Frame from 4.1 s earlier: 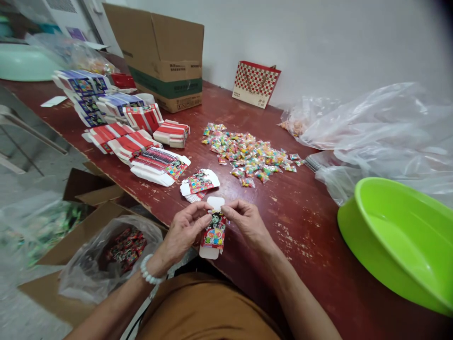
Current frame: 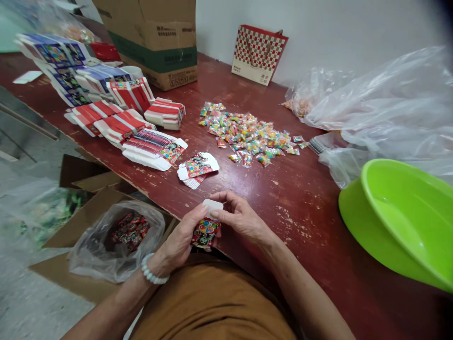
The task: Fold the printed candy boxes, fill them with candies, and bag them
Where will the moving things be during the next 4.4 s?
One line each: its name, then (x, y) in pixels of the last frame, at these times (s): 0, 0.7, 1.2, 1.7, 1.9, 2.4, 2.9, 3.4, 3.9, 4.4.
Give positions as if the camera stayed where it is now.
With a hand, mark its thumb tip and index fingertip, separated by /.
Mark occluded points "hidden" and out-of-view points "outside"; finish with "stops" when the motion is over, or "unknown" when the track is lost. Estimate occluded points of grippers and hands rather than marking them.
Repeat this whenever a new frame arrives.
printed candy box: (206, 230) (204, 228) (199, 228) (101, 216) hidden hidden hidden hidden hidden hidden
printed candy box: (198, 166) (198, 166) (198, 166) (198, 166) (196, 167) (199, 170) (211, 210) (205, 204) (211, 199) (211, 217)
left hand: (209, 205)/(219, 217) (201, 194)/(223, 205) (206, 200)/(216, 206) (104, 212)/(100, 214) (145, 190)/(140, 178) (197, 172)/(191, 179) (217, 226)/(228, 216) (222, 210)/(218, 211) (215, 202)/(201, 180) (214, 201)/(209, 189)
right hand: (210, 212)/(210, 202) (210, 207)/(206, 209) (205, 216)/(204, 213) (209, 167)/(219, 166) (210, 169)/(219, 169) (213, 167)/(216, 167) unknown

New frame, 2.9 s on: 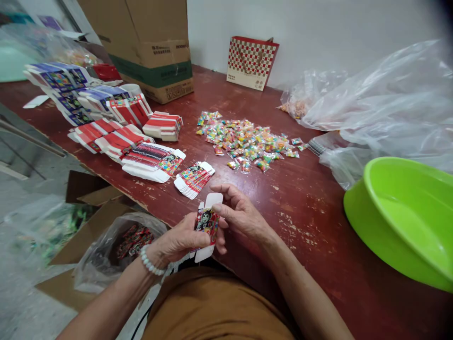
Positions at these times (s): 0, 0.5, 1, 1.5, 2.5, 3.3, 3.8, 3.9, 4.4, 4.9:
printed candy box: (207, 225) (201, 219) (207, 213) (207, 232) (204, 228) (174, 278) (200, 233) stops
small candy packet: hidden hidden (229, 165) (229, 165) (229, 165) (220, 187) (213, 206) (213, 207) hidden hidden
left hand: (213, 242)/(226, 228) (218, 223)/(216, 224) (212, 214)/(198, 192) (211, 213)/(206, 200) (209, 203)/(220, 201) (170, 292)/(181, 271) (211, 236)/(215, 220) (213, 238)/(220, 218) (209, 211)/(217, 213) (212, 212)/(218, 211)

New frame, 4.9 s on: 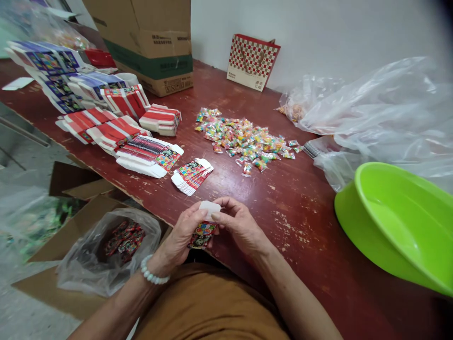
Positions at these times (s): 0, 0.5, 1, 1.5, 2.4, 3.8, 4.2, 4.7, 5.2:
printed candy box: hidden hidden hidden hidden hidden (211, 205) (196, 203) (190, 207) (205, 209)
printed candy box: hidden hidden hidden hidden hidden hidden (231, 194) (230, 240) (230, 240)
left hand: (212, 208)/(217, 208) (198, 198)/(217, 207) (209, 207)/(219, 204) (206, 205)/(220, 203) unknown
right hand: (211, 216)/(213, 207) (209, 218)/(210, 221) (210, 220)/(209, 223) (212, 212)/(210, 217) (203, 169)/(207, 161) (228, 186)/(229, 185) (244, 190)/(245, 190) (233, 200)/(233, 187) (213, 207)/(206, 199)

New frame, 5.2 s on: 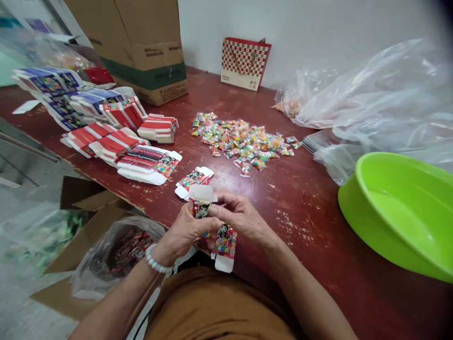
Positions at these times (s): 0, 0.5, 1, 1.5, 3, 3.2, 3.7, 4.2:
printed candy box: (202, 213) (213, 213) (215, 210) (215, 229) (212, 217) (212, 229) (209, 235) (214, 229)
left hand: (226, 221)/(219, 219) (225, 214)/(208, 193) (218, 210)/(204, 186) (216, 217)/(217, 209) (211, 213)/(204, 198) (212, 213)/(210, 207) (214, 208)/(221, 206) (216, 203)/(227, 199)
right hand: (208, 210)/(203, 203) (220, 198)/(215, 194) (219, 198)/(223, 191) (218, 209)/(222, 196) (220, 205)/(218, 201) (219, 207)/(222, 206) (219, 213)/(217, 216) (217, 204)/(217, 207)

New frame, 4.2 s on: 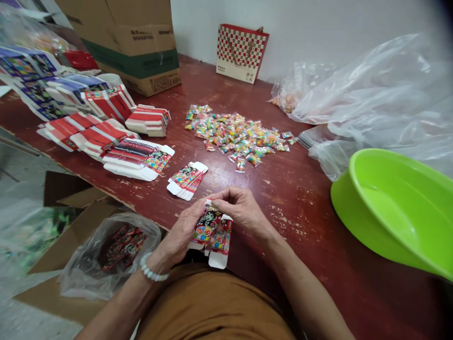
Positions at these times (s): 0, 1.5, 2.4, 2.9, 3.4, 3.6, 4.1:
printed candy box: (206, 227) hidden (197, 240) (194, 237) (194, 237) (192, 235) (189, 239)
small candy packet: (241, 164) (219, 195) hidden hidden hidden hidden hidden
right hand: (210, 201)/(210, 203) (225, 185)/(224, 184) (198, 211)/(196, 211) (198, 219)/(199, 204) (200, 218)/(199, 218) (194, 215)/(196, 214) (191, 218)/(196, 220)

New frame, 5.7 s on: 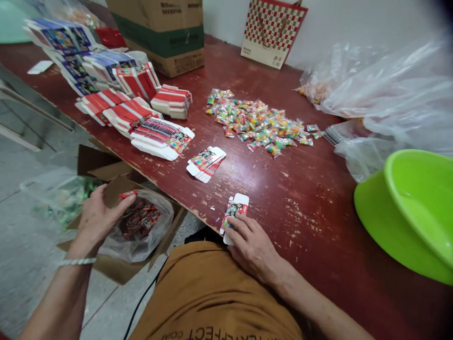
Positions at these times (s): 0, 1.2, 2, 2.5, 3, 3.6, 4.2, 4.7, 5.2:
printed candy box: (234, 216) (220, 220) (224, 206) (228, 201) (227, 214) (223, 208) (226, 212) (196, 247) (222, 207)
small candy packet: (273, 150) (273, 150) (273, 150) (273, 150) (273, 150) (273, 150) (273, 150) (268, 153) (235, 191)
left hand: (138, 197)/(130, 186) (235, 242)/(230, 242) (241, 211)/(233, 212) (227, 199)/(219, 183) (230, 197)/(223, 184) (220, 179)/(233, 181) (233, 195)/(230, 186) (187, 252)/(196, 237) (224, 213)/(234, 200)
right hand: (231, 242)/(221, 229) (230, 215)/(229, 218) (233, 195)/(233, 202) (234, 192)/(233, 186) (231, 195)/(233, 194) (227, 191)/(229, 194) (235, 185)/(233, 189) (265, 158)/(268, 157) (236, 187)/(235, 179)

